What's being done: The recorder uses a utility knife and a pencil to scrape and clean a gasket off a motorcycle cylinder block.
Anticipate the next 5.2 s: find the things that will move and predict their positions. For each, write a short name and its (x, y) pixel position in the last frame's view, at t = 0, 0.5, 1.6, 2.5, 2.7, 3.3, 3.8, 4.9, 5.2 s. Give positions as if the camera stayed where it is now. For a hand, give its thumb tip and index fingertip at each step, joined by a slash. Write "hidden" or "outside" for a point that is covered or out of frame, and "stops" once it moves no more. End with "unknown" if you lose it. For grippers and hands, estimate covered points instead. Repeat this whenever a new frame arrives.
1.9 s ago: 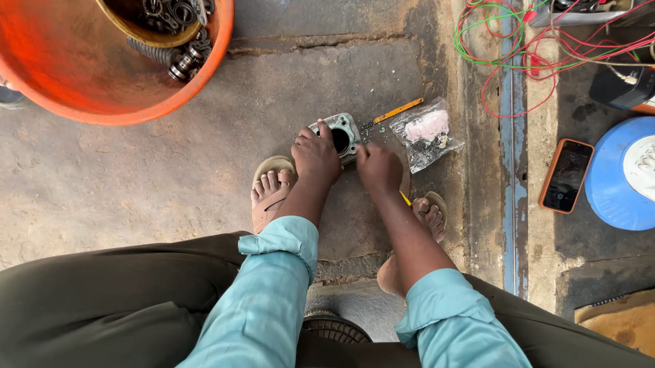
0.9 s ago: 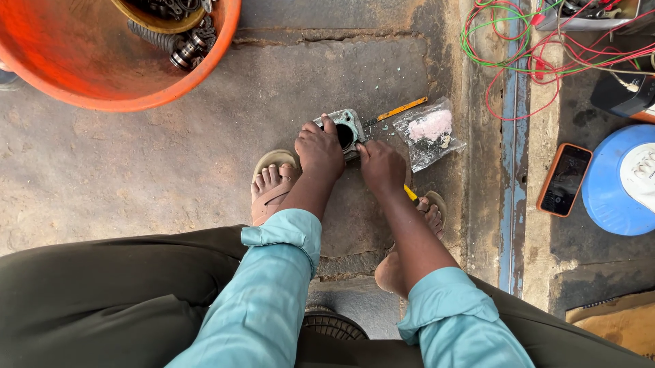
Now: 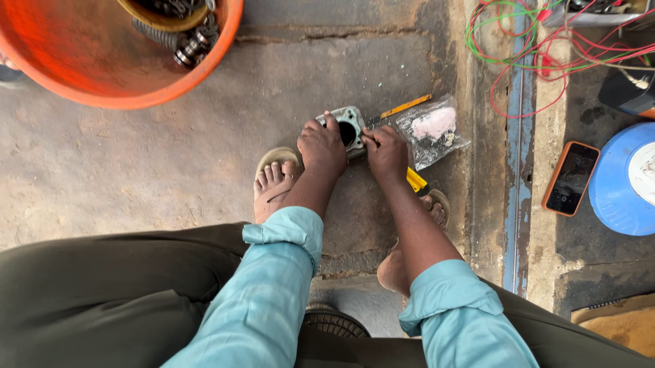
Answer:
yellow utility knife: (405, 172) (406, 173) (407, 174) (383, 147) (383, 147) (376, 146) (378, 147) (378, 150) (380, 153)
right hand: (362, 137)/(364, 132) (363, 137)/(366, 134) (371, 140)/(372, 135) (369, 141)/(373, 138) (367, 141)/(370, 138) (364, 142)/(368, 141) (364, 141)/(368, 142) (365, 143)/(369, 144) (365, 145)/(370, 148)

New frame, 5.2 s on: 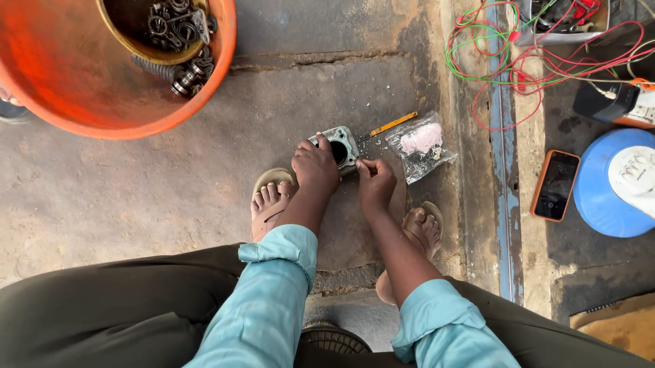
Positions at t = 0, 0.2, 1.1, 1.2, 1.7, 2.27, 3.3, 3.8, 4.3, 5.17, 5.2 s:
yellow utility knife: (370, 170) (379, 204) (381, 205) (377, 204) (357, 174) (365, 161) (388, 179) (388, 180) (389, 176) (386, 185) (386, 184)
left hand: (329, 164)/(315, 133) (335, 165)/(315, 133) (328, 203)/(316, 134) (329, 204)/(316, 133) (329, 198)/(312, 129) (322, 167)/(321, 125) (323, 157)/(320, 127) stops
right hand: (356, 163)/(361, 166) (351, 166)/(355, 167) (351, 165)/(357, 167) (347, 168)/(354, 169) (348, 167)/(354, 168) (353, 157)/(361, 161) (355, 146)/(355, 140) (353, 148)/(353, 143) (354, 144)/(354, 137) (355, 150)/(356, 144) (355, 150)/(356, 144)

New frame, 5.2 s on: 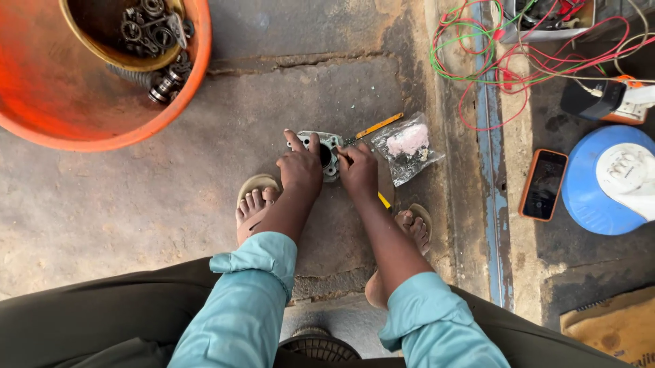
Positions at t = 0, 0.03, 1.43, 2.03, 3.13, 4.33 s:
yellow utility knife: (374, 189) (374, 188) (353, 172) (369, 190) (351, 161) (388, 176)
left hand: (310, 161)/(308, 131) (310, 161)/(308, 131) (312, 163)/(311, 134) (311, 165)/(310, 134) (310, 165)/(312, 134) (341, 186)/(311, 134)
right hand: (341, 154)/(341, 148) (341, 153)/(342, 148) (343, 164)/(346, 162) (343, 158)/(345, 154) (343, 158)/(345, 152) (342, 152)/(349, 151)

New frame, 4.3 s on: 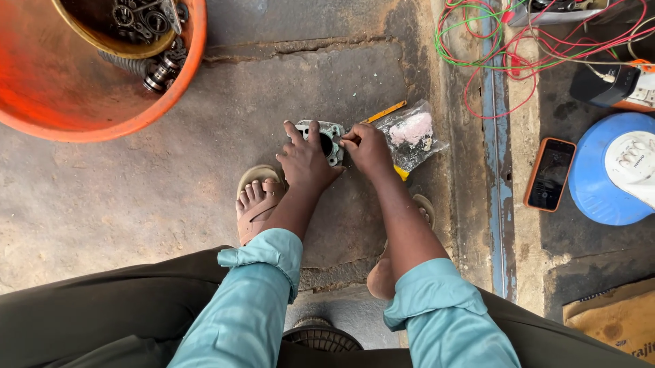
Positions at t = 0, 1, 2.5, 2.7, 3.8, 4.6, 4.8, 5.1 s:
yellow utility knife: (389, 164) (354, 137) (385, 159) (386, 158) (340, 152) (355, 148) (381, 148) (363, 163)
left hand: (341, 174)/(310, 121) (318, 173)/(300, 105) (322, 170)/(300, 112) (321, 170)/(300, 111) (323, 175)/(302, 110) (315, 167)/(293, 122) (310, 169)/(290, 116) (298, 146)/(294, 113)
right hand: (342, 139)/(349, 138) (339, 137)/(340, 120) (339, 133)/(336, 126) (336, 136)/(334, 133) (335, 151)/(333, 146) (350, 148)/(350, 144) (371, 145)/(374, 142) (358, 163)/(357, 159)

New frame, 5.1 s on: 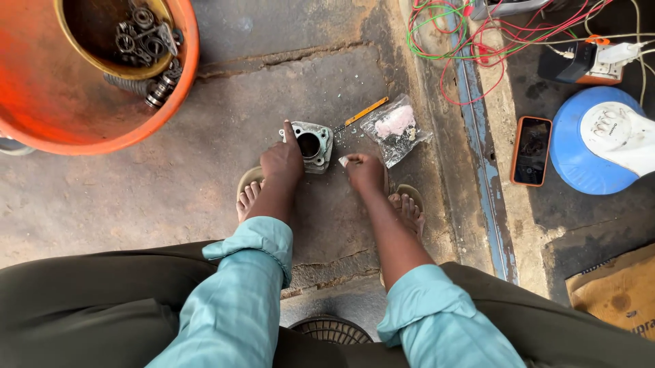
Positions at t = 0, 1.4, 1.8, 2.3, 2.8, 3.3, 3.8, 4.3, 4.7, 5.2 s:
grey metal motorcycle cylinder block: (308, 146) (316, 131) (301, 137) (301, 137) (301, 137) (315, 132) (315, 137) stops
yellow utility knife: (353, 164) (358, 162) (372, 165) (371, 182) (376, 170) (361, 164) (356, 142) (349, 145) (344, 151) (341, 164)
left hand: (290, 152)/(284, 121) (309, 157)/(306, 106) (296, 160)/(282, 118) (285, 198)/(299, 187) (292, 174)/(291, 157) (326, 135)/(314, 94) (330, 111)/(319, 101) (319, 113)/(319, 110) (313, 113)/(317, 108) (315, 111)/(309, 87)
right hand: (348, 164)/(347, 160) (335, 149)/(341, 137) (345, 146)/(349, 136) (340, 153)/(345, 148) (363, 167)/(369, 163) (337, 139)/(342, 127) (343, 136)/(347, 127) (338, 137)/(338, 124) (336, 144)/(337, 141) (335, 149)/(337, 148)

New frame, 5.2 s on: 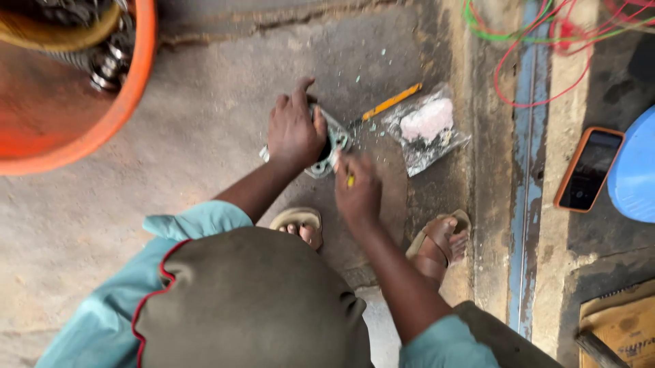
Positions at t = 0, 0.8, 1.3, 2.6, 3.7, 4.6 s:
yellow utility knife: (350, 179) (354, 167) (356, 165) (356, 160) (353, 157) (360, 173)
left hand: (318, 109)/(310, 75) (318, 110)/(316, 81) (319, 108)/(315, 75) (318, 104)/(320, 85) (317, 105)/(320, 93) (319, 108)/(321, 95)
right hand: (343, 159)/(345, 158) (343, 154)/(344, 145) (348, 149)/(351, 141) (346, 150)/(348, 141) (345, 150)/(348, 141) (353, 154)/(354, 141)

